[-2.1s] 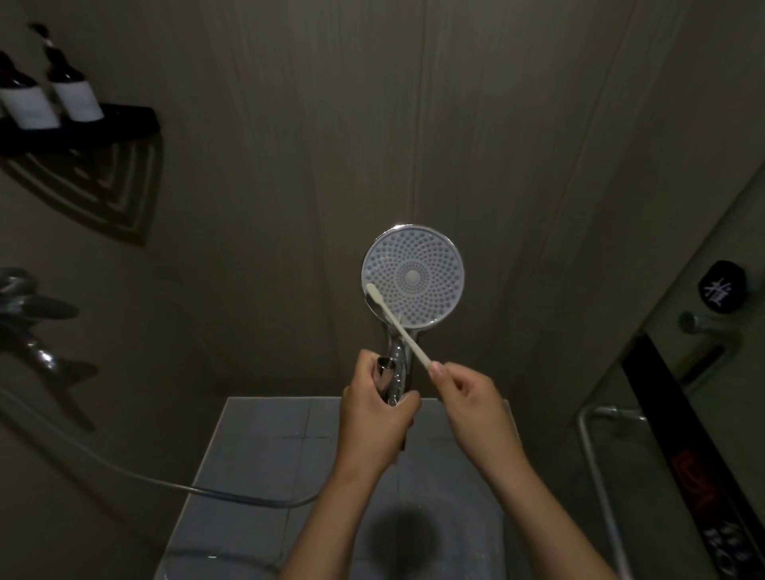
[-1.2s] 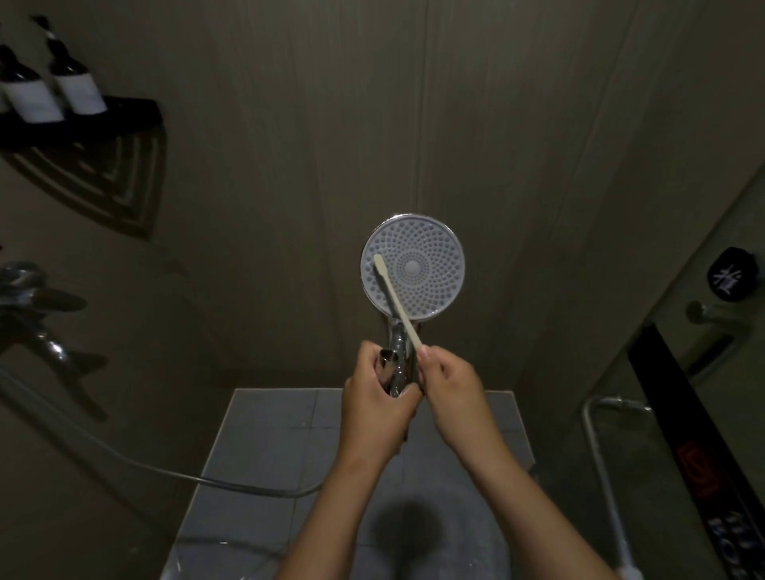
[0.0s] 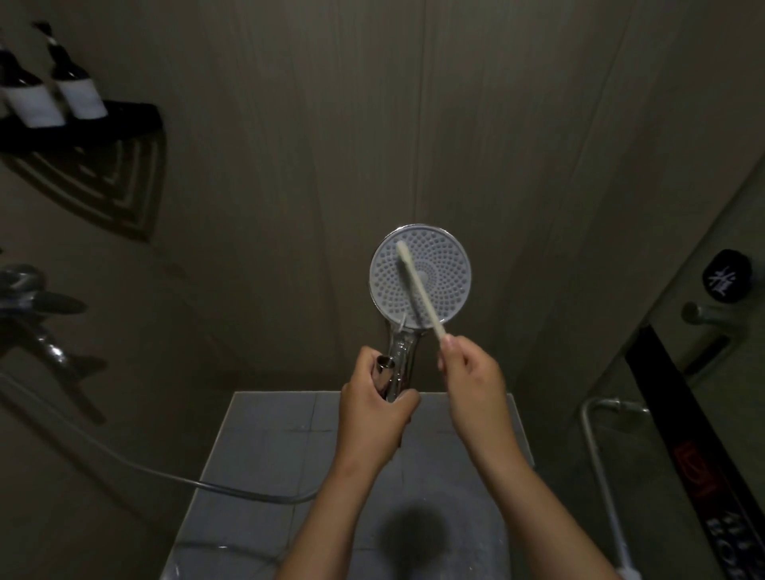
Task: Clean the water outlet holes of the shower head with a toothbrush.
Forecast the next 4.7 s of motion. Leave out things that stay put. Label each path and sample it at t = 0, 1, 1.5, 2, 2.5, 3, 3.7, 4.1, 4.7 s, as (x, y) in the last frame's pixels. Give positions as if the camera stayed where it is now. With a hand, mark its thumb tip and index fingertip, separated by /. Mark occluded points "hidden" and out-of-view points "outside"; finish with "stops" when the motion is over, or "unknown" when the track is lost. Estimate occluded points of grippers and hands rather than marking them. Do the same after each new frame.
round chrome shower head: (418, 291) (423, 294) (421, 297) (422, 294) (417, 289) (409, 287) (402, 284) (404, 284) (411, 290)
cream toothbrush: (428, 304) (463, 282) (409, 312) (451, 295) (447, 306) (422, 321) (446, 313) (447, 278) (426, 289)
flexible metal shower hose: (182, 480) (174, 492) (173, 493) (170, 496) (173, 497) (176, 486) (179, 483) (174, 481) (172, 491)
right hand: (445, 335)/(443, 370) (479, 313)/(475, 350) (431, 335)/(445, 375) (468, 330)/(471, 368) (462, 341)/(463, 380) (440, 348)/(447, 386) (460, 342)/(461, 377) (470, 301)/(483, 340) (452, 307)/(465, 342)

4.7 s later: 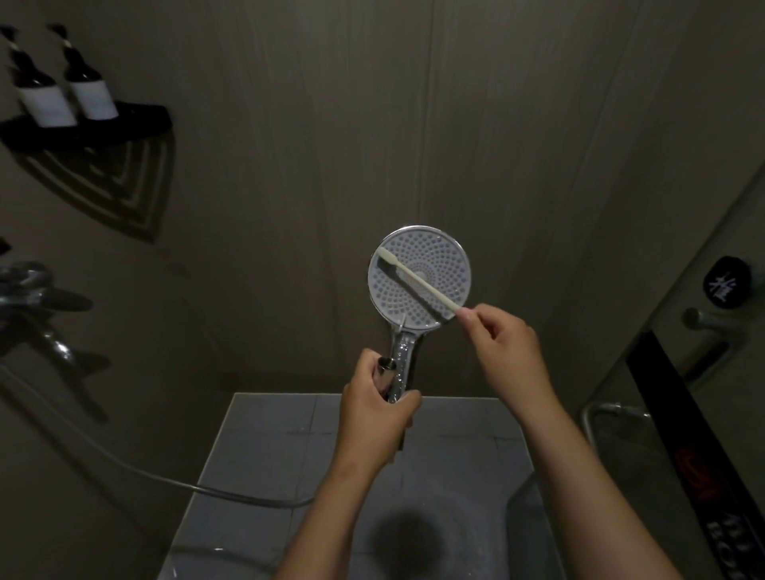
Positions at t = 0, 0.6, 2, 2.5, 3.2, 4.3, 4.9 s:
cream toothbrush: (433, 291) (456, 295) (441, 325) (455, 319) (461, 322) (408, 302) (438, 290)
right hand: (458, 309)/(470, 343) (481, 318)/(488, 350) (462, 342)/(477, 375) (482, 339)/(500, 376) (486, 347)/(493, 383) (432, 318)/(452, 358) (457, 312)/(469, 351)

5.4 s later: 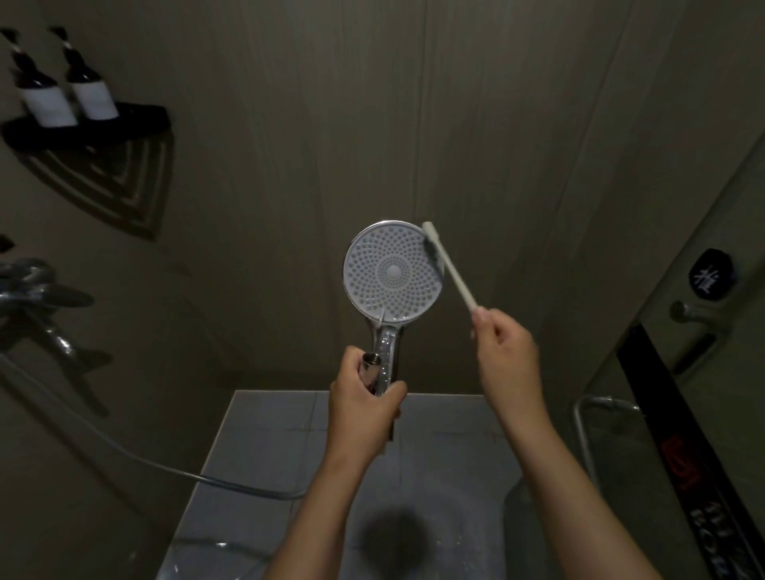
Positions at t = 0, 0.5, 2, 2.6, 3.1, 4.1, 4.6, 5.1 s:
round chrome shower head: (392, 286) (398, 283) (412, 274) (405, 267) (393, 272) (372, 293) (354, 297) (318, 314)
cream toothbrush: (458, 280) (382, 347) (493, 309) (497, 305) (458, 334) (424, 424) (433, 414) (412, 391)
flexible metal shower hose: (182, 472) (185, 475) (202, 470) (198, 469) (194, 469) (187, 479) (184, 487) (188, 472)
left hand: (399, 384)/(374, 375) (400, 381)/(380, 371) (417, 372)/(392, 365) (412, 362)/(389, 354) (407, 364)/(383, 357) (405, 358)/(387, 349) (393, 359)/(375, 354) (360, 332)/(363, 333)
right hand: (478, 307)/(473, 340) (412, 357)/(433, 388) (512, 334)/(515, 369) (520, 330)/(523, 363) (480, 356)/(488, 386) (447, 397)/(485, 413) (456, 394)/(488, 413) (439, 376)/(480, 412)

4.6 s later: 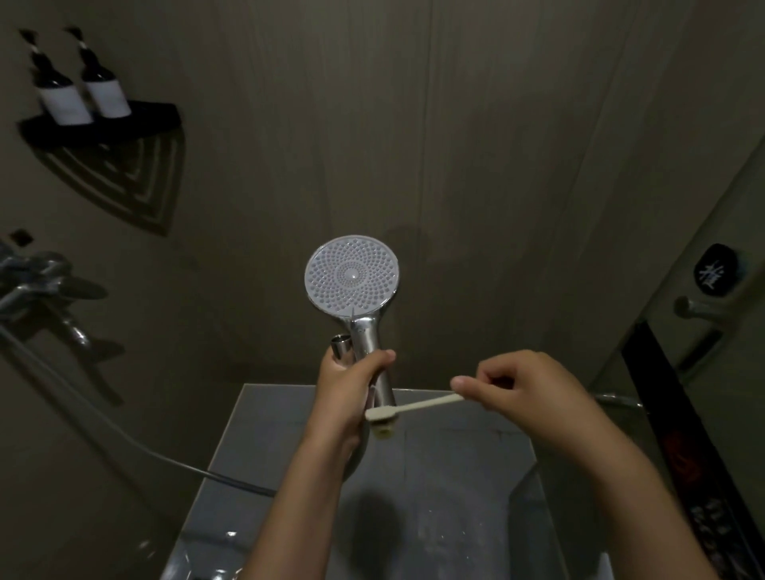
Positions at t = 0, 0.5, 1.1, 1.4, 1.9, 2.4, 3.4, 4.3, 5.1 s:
round chrome shower head: (355, 289) (319, 306) (306, 310) (340, 344) (335, 338) (376, 343) (360, 338) (341, 332) (343, 242)
cream toothbrush: (429, 403) (409, 381) (437, 365) (381, 364) (389, 349) (388, 363) (399, 361) (439, 333) (441, 297)
flexible metal shower hose: (189, 468) (193, 453) (188, 445) (180, 452) (178, 447) (176, 444) (179, 447) (181, 455) (193, 454)
left hand: (392, 350)/(374, 345) (360, 323)/(363, 324) (345, 315)/(345, 322) (353, 331)/(348, 340) (352, 329)/(346, 338) (379, 339)/(395, 361) (381, 342)/(370, 356) (377, 340)/(366, 346) (400, 317)/(382, 299)
right hand: (451, 383)/(484, 403) (435, 365)/(475, 402) (459, 350)/(496, 384) (414, 348)/(436, 364) (426, 333)/(441, 351) (413, 339)/(438, 345) (425, 341)/(449, 355) (469, 325)/(477, 343) (454, 325)/(436, 355)

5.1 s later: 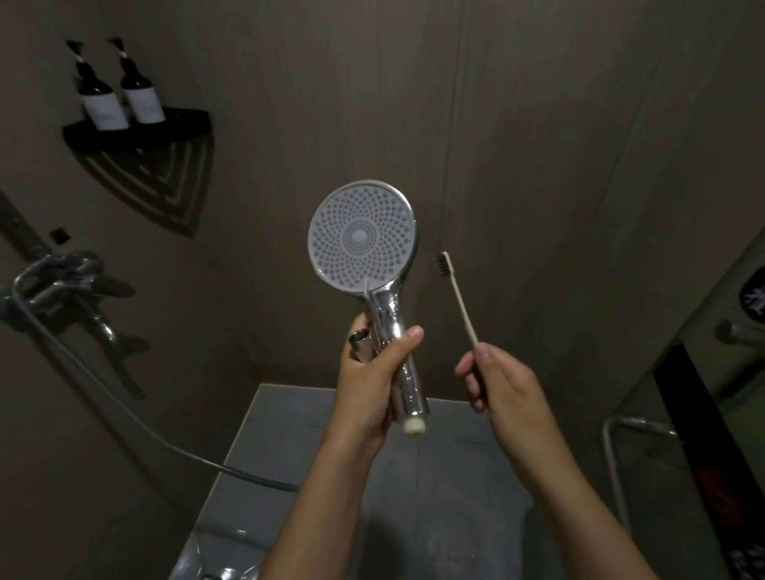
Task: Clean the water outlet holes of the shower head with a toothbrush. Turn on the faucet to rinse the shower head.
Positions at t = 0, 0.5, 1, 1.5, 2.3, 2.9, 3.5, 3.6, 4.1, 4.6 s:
round chrome shower head: (366, 254) (359, 267) (336, 287) (323, 280) (166, 292) (183, 293) (166, 334) (164, 336) (162, 340) (160, 343)
cream toothbrush: (464, 313) (437, 353) (422, 358) (394, 346) (236, 336) (224, 317) (198, 350) (194, 353) (186, 358) (186, 361)
flexible metal shower hose: (209, 464) (211, 464) (220, 473) (204, 446) (102, 405) (135, 353) (120, 371) (114, 375) (113, 360) (114, 374)
left hand: (421, 333)/(403, 313) (429, 344)/(407, 325) (401, 349)/(387, 335) (369, 341)/(355, 332) (212, 333)/(213, 334) (187, 322)/(196, 320) (109, 298)/(111, 300) (107, 295)/(114, 300) (103, 287)/(118, 292) (101, 286)/(122, 297)
right hand: (477, 343)/(457, 374) (428, 376)/(413, 387) (398, 378)/(379, 382) (364, 370)/(350, 369) (207, 353)/(201, 359) (199, 328)/(204, 333) (178, 362)/(179, 364) (172, 364)/(174, 368) (166, 368)/(168, 369) (163, 370)/(167, 373)

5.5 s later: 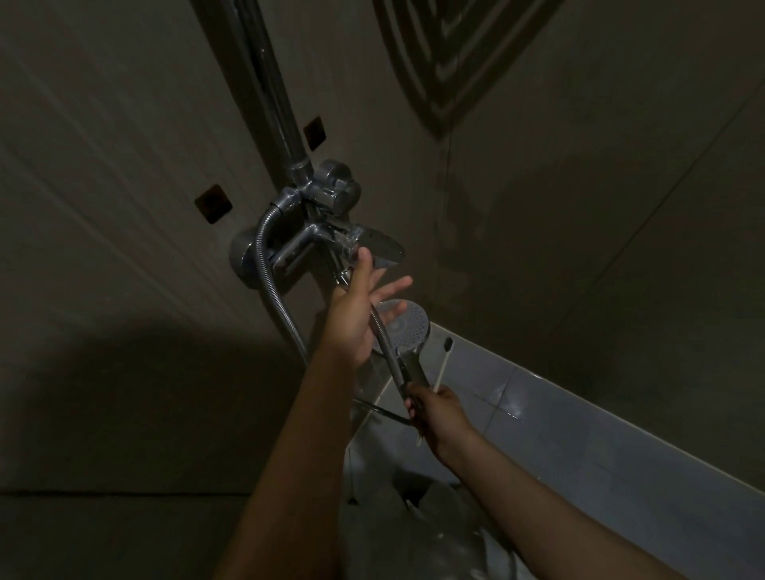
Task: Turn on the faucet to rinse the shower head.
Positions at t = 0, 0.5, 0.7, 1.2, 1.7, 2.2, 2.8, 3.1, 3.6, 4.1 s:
round chrome shower head: (404, 336) (392, 341) (387, 341) (371, 349) (369, 370) (394, 376) (401, 339) (382, 336) (358, 357) (376, 374)
cream toothbrush: (439, 379) (430, 380) (424, 379) (409, 385) (418, 406) (441, 415) (442, 381) (421, 374) (405, 389) (429, 412)
flexible metal shower hose: (372, 407) (370, 447) (352, 462) (343, 476) (355, 479) (369, 480) (361, 466) (346, 466) (344, 477) (329, 405)
left hand: (365, 252)/(384, 258) (326, 297)/(353, 303) (315, 317)/(341, 327) (304, 336)/(326, 347) (314, 344)/(334, 356) (329, 345)/(347, 356) (321, 326)/(339, 341) (323, 328)/(332, 350) (324, 349)/(331, 370) (403, 408)/(407, 426)
right hand: (408, 385)/(408, 391) (400, 388)/(403, 390) (394, 385)/(397, 390) (380, 392)/(382, 394) (390, 418)/(395, 420) (414, 426)/(417, 430) (412, 387)/(415, 391) (394, 380)/(397, 383) (380, 403)/(381, 404) (403, 425)/(402, 426)

